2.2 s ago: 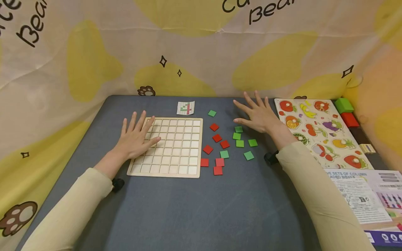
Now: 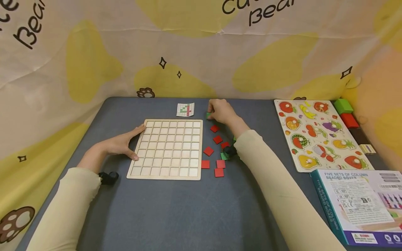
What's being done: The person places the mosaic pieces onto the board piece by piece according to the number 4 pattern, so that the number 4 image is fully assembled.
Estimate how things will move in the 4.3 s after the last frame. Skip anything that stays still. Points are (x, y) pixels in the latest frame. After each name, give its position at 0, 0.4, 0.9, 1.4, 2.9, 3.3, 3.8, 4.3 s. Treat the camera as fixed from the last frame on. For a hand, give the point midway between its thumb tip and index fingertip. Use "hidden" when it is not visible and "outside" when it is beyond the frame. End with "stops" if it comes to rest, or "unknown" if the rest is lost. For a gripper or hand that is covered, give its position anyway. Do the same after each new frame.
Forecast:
green square tile: (209, 116) (182, 121) (180, 124) stops
green square tile: (224, 156) (224, 156) (224, 156) (224, 156) (180, 127) (171, 129) stops
right hand: (206, 116) (181, 119) (178, 123) (198, 134) (175, 127) (168, 126) (169, 129) (209, 119)

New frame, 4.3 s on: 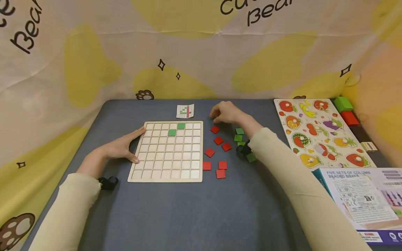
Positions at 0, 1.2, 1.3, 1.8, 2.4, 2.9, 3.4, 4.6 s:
lime green square tile: (238, 138) (238, 138) (238, 138) (234, 136) (177, 129) (162, 138) stops
right hand: (209, 120) (237, 132) (237, 133) (231, 138) (175, 129) (158, 137) (160, 136) (240, 146)

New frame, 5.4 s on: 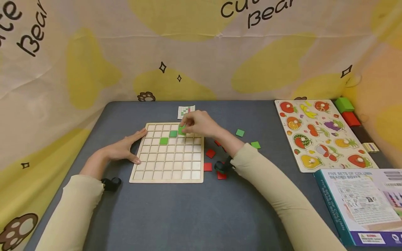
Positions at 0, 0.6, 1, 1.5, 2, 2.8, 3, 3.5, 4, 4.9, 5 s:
lime green square tile: (182, 130) (154, 146) stops
green square tile: (240, 133) (240, 133) (240, 133) (240, 133) (240, 133) (239, 129) (228, 127) (178, 140) (151, 154) stops
right hand: (179, 130) (151, 145) (152, 147) (190, 126) (236, 127) (237, 129) (225, 125) (173, 138) (148, 150) (184, 139) (204, 136)

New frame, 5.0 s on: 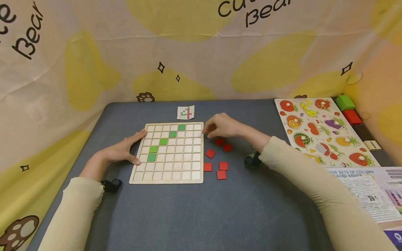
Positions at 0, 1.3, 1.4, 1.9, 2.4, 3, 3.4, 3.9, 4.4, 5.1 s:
lime green square tile: (254, 144) (242, 136) (231, 132) (174, 145) (161, 153) (160, 158) stops
green square tile: (252, 158) (252, 158) (252, 158) (252, 158) (252, 158) (252, 158) (252, 158) (252, 158) (251, 158) (208, 149)
right hand: (203, 136) (238, 136) (227, 134) (171, 143) (158, 150) (157, 156) (171, 146) (234, 152) (250, 160) (206, 150)

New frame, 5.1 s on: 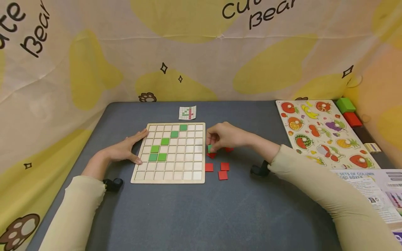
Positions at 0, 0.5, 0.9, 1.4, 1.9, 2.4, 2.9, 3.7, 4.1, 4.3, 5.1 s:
green square tile: (210, 149) (172, 152) (171, 157) stops
red square tile: (217, 131) (217, 131) (217, 131) (217, 131) (217, 131) (217, 131) (203, 125) (182, 134) stops
right hand: (208, 150) (170, 150) (168, 154) (178, 144) (215, 126) (216, 130) (201, 124) (181, 132) (189, 130) (204, 132) (219, 141)

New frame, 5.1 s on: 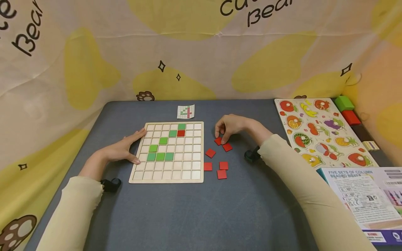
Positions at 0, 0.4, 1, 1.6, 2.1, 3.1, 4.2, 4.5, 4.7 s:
red square tile: (219, 141) (213, 134) (181, 137) (180, 141) stops
red square tile: (210, 153) (210, 153) (210, 153) (210, 153) (210, 153) (198, 142) (180, 148) stops
right hand: (217, 141) (210, 132) (179, 135) (181, 138) (207, 147) (196, 142) (185, 144) (213, 140) (222, 144)

